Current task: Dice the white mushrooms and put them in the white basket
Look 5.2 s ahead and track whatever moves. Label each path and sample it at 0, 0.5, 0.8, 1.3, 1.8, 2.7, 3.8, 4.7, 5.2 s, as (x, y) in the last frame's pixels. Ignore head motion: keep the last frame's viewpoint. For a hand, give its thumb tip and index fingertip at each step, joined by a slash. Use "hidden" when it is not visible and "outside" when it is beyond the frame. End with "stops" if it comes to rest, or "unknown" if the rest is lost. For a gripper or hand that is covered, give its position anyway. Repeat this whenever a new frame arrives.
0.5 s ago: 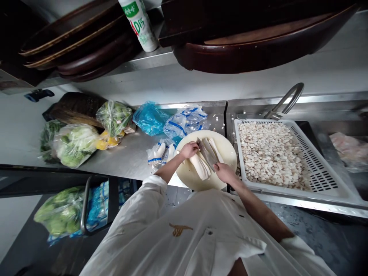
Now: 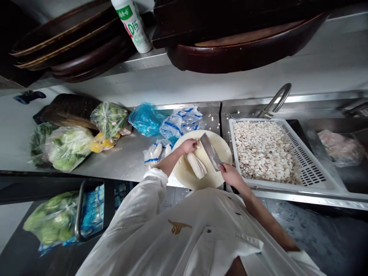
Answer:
steel cleaver: (210, 152) (205, 152) (204, 153) (203, 159) (203, 157) (196, 148) (200, 149) (199, 147) (213, 160)
small mushroom trimmings: (197, 144) (195, 145) (194, 145) hidden hidden (187, 142) (189, 142) (185, 138) (192, 141)
left hand: (195, 149)/(197, 146) (195, 148)/(197, 148) (193, 149)/(196, 149) (188, 131)/(186, 128) (189, 129)/(189, 130) (185, 142)/(187, 142) (188, 145)/(188, 144) (186, 130)/(192, 135) (195, 145)/(190, 138)
right hand: (219, 165)/(219, 171) (213, 165)/(214, 167) (212, 167)/(213, 169) (213, 169)/(215, 173) (213, 168)/(215, 172) (205, 158)/(207, 162) (208, 160)/(210, 163) (208, 159)/(210, 165) (221, 172)/(222, 180)

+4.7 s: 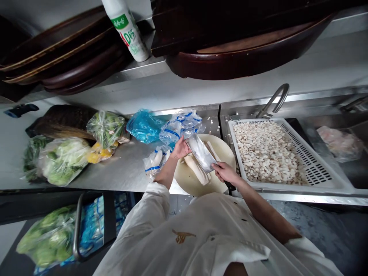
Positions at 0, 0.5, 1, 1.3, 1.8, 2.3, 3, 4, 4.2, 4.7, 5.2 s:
steel cleaver: (201, 153) (216, 165) (206, 156) (208, 155) (228, 155) (252, 155) (204, 164) (197, 161) (199, 162) (197, 162) (200, 160)
small mushroom trimmings: (186, 143) (192, 146) (196, 146) (199, 144) (264, 136) hidden hidden hidden hidden hidden hidden
left hand: (186, 135)/(192, 140) (196, 150)/(190, 143) (199, 152)/(197, 142) (201, 149)/(198, 141) (269, 133)/(267, 131) (220, 148)/(222, 147) (198, 173)/(197, 172) (199, 174)/(199, 168) (199, 174)/(199, 167) (199, 173)/(198, 166) (195, 169)/(196, 165)
right hand: (212, 164)/(213, 171) (225, 177)/(227, 184) (210, 165)/(212, 170) (212, 164)/(214, 168) unknown

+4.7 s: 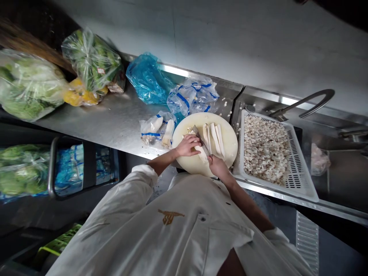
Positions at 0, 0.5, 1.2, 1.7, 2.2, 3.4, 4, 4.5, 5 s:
steel cleaver: (202, 142) (205, 141) (206, 146) (204, 146) (206, 142) (200, 146) (203, 145) (196, 146) (203, 143)
left hand: (200, 153)/(200, 146) (198, 148)/(199, 145) (191, 151)/(194, 149) (194, 146)/(197, 144) (194, 148)/(198, 144) (191, 149)/(194, 146) (189, 149)/(192, 146) (190, 148)/(192, 145) (194, 139)/(197, 138)
right hand: (209, 157)/(209, 160) (208, 158)/(208, 161) (215, 161)/(215, 165) (212, 161)/(212, 166) (215, 157)/(214, 161) (208, 160)/(208, 163) (212, 161)/(213, 165) (205, 162)/(206, 165) (211, 156)/(211, 164)

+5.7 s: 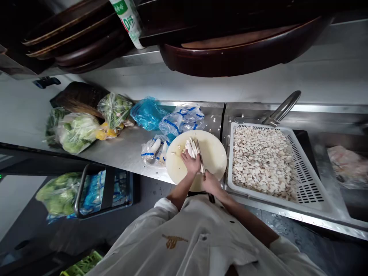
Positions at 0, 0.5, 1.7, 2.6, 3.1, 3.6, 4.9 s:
steel cleaver: (201, 163) (217, 150) (217, 147) (204, 151) (204, 149) (199, 153) (193, 149)
large white mushroom: (192, 150) hidden (185, 157) (192, 157) (193, 155) (191, 155) (184, 156)
right hand: (206, 176)/(204, 175) (219, 167)/(219, 170) (218, 164)/(222, 170) (213, 165)/(214, 168) (211, 166)/(212, 168) (208, 168)/(210, 170) (198, 163)/(201, 166)

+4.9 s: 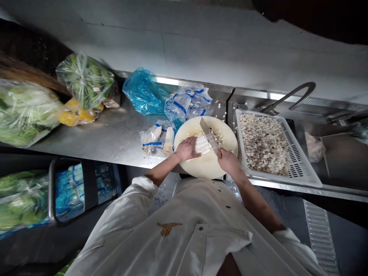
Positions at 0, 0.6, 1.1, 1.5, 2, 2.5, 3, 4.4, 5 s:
steel cleaver: (209, 136) (201, 139) (201, 138) (200, 140) (194, 143) (191, 144) (189, 146) (187, 151) (234, 147)
large white mushroom: (201, 145) (196, 147) (195, 147) (193, 148) (196, 147) (199, 144) (199, 143) (201, 142) (204, 141)
left hand: (200, 155)/(197, 138) (197, 157)/(194, 139) (195, 159)/(192, 141) (194, 159)/(191, 142) (192, 160)/(191, 148) (189, 160)/(190, 152) (187, 161)/(188, 155) (187, 163)/(189, 159) (198, 164)/(200, 146)
right hand: (217, 152)/(217, 154) (211, 154)/(212, 155) (208, 154)/(209, 155) (206, 156)/(208, 157) (203, 159)/(204, 159) (200, 159)/(201, 161) (198, 163)/(199, 164) (198, 166)/(199, 169) (235, 166)/(236, 168)

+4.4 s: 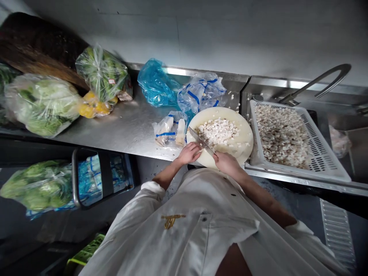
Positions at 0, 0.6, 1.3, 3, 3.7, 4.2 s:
steel cleaver: (201, 142) (252, 138) (235, 156) (264, 135) (237, 135) (235, 148)
large white mushroom: (216, 133) (218, 132) (219, 130) (219, 132) (219, 140) (222, 135)
left hand: (201, 154)/(203, 150) (212, 155)/(215, 137) (233, 146)/(233, 137) (208, 131)/(202, 125) (228, 133)/(226, 122) (234, 134)/(232, 130)
right hand: (213, 157)/(214, 159) (253, 157)/(252, 160) (236, 163)/(240, 170) (262, 143)/(260, 145) (242, 151)/(241, 152) (236, 159)/(239, 160)

